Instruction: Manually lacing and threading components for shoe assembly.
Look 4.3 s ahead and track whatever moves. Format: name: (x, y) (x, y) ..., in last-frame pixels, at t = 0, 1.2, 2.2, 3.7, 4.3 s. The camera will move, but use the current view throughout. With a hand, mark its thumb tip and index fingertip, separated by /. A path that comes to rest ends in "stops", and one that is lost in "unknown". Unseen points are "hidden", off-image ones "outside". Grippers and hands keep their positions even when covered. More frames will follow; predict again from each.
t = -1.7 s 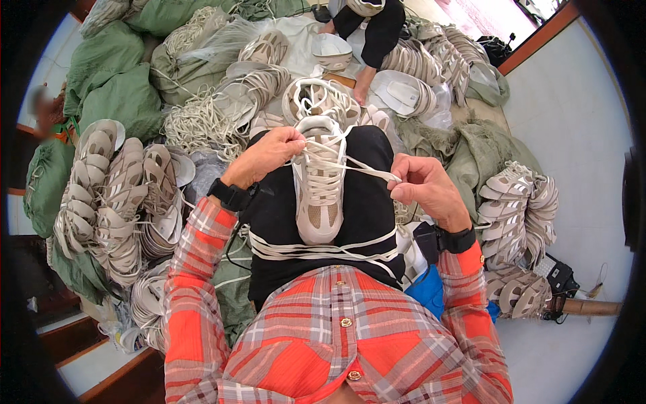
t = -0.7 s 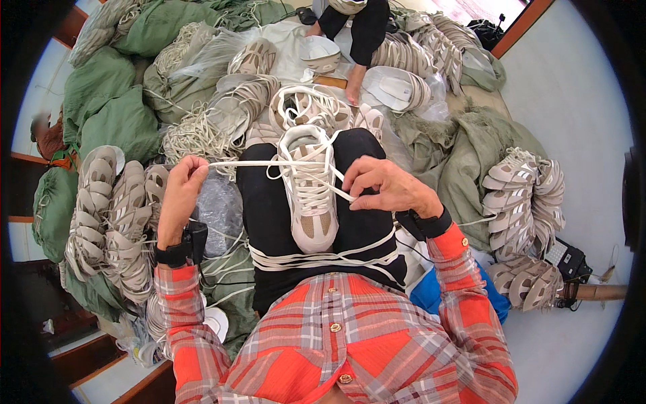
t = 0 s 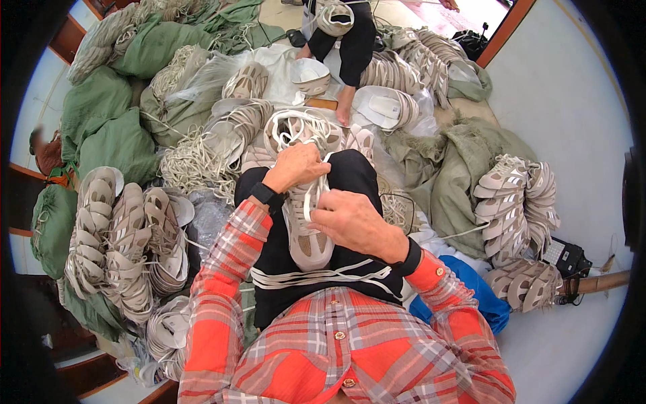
laced beige sneaker upper: (308, 212) (309, 210) (345, 134) (333, 129) (333, 129)
left hand: (328, 165)/(310, 168) (290, 167)/(297, 156) (304, 175)/(304, 167) (288, 220)/(267, 195) (320, 205)/(307, 179)
right hand: (314, 223)/(323, 218) (324, 160)/(322, 157) (352, 101)/(341, 98) (287, 193)/(295, 180) (334, 198)/(330, 179)

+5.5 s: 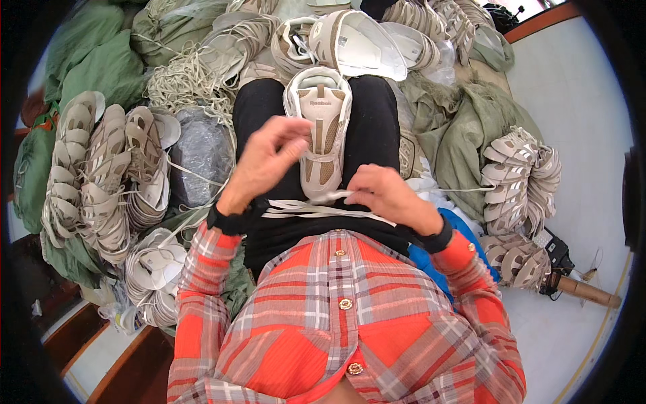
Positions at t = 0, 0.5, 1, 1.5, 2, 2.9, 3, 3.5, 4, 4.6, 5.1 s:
cream flat shoelace: (333, 197) (273, 137) (275, 170) (283, 210) (298, 204) (324, 201) (320, 195) (360, 196) (319, 160) stops
left hand: (304, 141)/(308, 125) (56, 168)/(61, 150) (52, 247)/(45, 232) (107, 226)/(108, 230) (242, 180)/(239, 161) (312, 205)/(309, 203) (309, 192)/(309, 186) (321, 219)/(327, 208) (308, 159)/(307, 146) (311, 162)/(312, 146) (312, 163)/(313, 147)
right hand: (350, 200)/(353, 194) (443, 165)/(439, 166) (443, 149)/(440, 145) (476, 161)/(475, 154) (339, 188)/(337, 185) (342, 187)/(342, 188) (333, 185)/(328, 185) (372, 136)/(371, 134) (338, 164)/(335, 152) (333, 160)/(334, 154) (328, 160)/(322, 151)

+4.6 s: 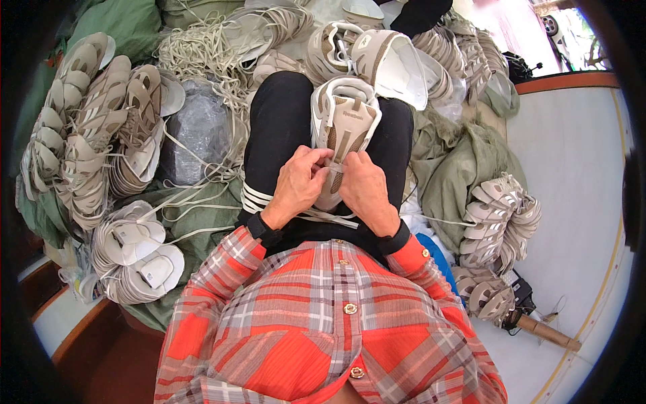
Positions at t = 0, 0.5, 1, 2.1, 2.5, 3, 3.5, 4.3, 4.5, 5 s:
cream flat shoelace: (334, 168) (334, 166) (336, 168) (345, 163) (392, 177) (353, 163) (371, 158) (390, 172) (412, 163) (412, 144)
left hand: (325, 169)/(329, 154) (326, 170)/(330, 154) (325, 161)/(321, 157) (78, 173)/(80, 160) (403, 133)/(401, 146) (277, 153)/(277, 158) (369, 157)/(371, 153) (298, 107)/(301, 86) (291, 133)/(294, 120) (334, 165)/(334, 158)
right hand: (347, 172)/(348, 167) (343, 171)/(341, 161) (345, 169)/(353, 159) (478, 200)/(479, 198) (432, 178)/(428, 172) (512, 163)/(511, 130) (382, 151)/(376, 145) (526, 115)/(506, 97) (616, 187)/(607, 150) unknown

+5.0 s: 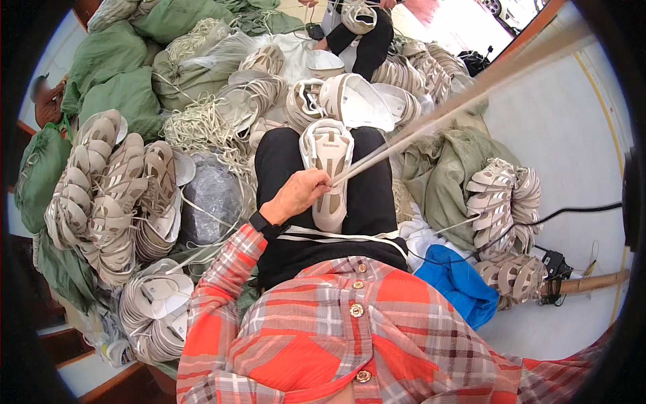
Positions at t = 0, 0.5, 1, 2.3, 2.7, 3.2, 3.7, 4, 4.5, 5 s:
cream flat shoelace: (384, 154) (333, 175) (335, 192) (335, 194) (332, 187) (322, 182) (317, 164) (322, 178) (297, 180) (293, 224)
left hand: (327, 189)/(326, 184) (171, 210)/(177, 214) (331, 181)/(333, 179) (333, 185)/(329, 184) (304, 124)/(300, 122) (81, 93)/(86, 83) unknown

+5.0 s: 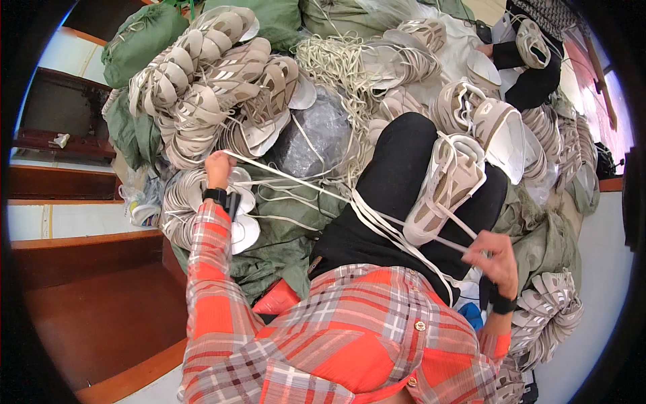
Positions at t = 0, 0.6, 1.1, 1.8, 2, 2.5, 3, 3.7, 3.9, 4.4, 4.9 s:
cream flat shoelace: (384, 217) (426, 201) (428, 205) (429, 212) (429, 206) (452, 207) (432, 208) (438, 204) (439, 202) (438, 213) (437, 213)
left hand: (226, 151)/(228, 151) (414, 191)/(415, 190) (420, 198)/(415, 197) (424, 202)/(418, 201) (422, 196)/(417, 202) (407, 215)/(405, 223) (427, 197)/(444, 192) (398, 167)/(408, 166) (401, 152)/(412, 148) (448, 199)/(446, 199) (446, 202)/(448, 201)
right hand: (467, 258)/(471, 257) (436, 197)/(435, 193) (439, 203)/(432, 197) (436, 198)/(437, 206) (449, 192)/(449, 187) (562, 223)/(556, 214) unknown

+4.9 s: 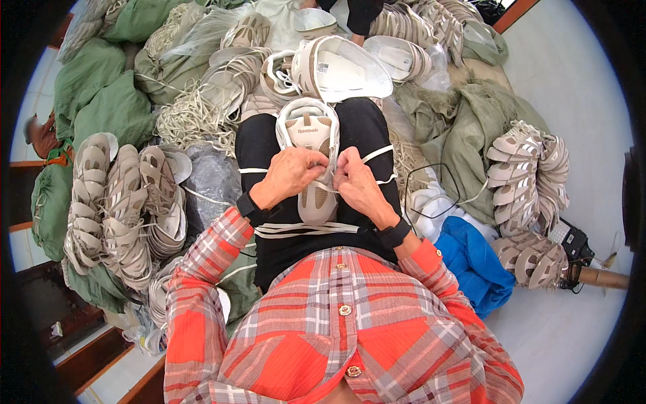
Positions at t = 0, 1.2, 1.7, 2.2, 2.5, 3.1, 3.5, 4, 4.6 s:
cream flat shoelace: (322, 183) (310, 172) (305, 172) (275, 180) (296, 181) (299, 172) (301, 175) (286, 172) (329, 164)
left hand: (321, 169)/(324, 165) (268, 156)/(265, 165) (132, 179)/(134, 176) (38, 239)/(37, 221) (140, 156)/(149, 152) (288, 166)/(284, 167) (289, 164)/(287, 165) (158, 209)/(156, 185) (291, 179)/(293, 166)
right hand: (342, 174)/(344, 164) (332, 175)/(335, 171) (352, 192)/(365, 186) (279, 195)/(286, 189) (283, 217)/(281, 213) (306, 172)/(304, 162) (304, 163)/(302, 168) (376, 105)/(370, 112) (598, 183)/(601, 177)

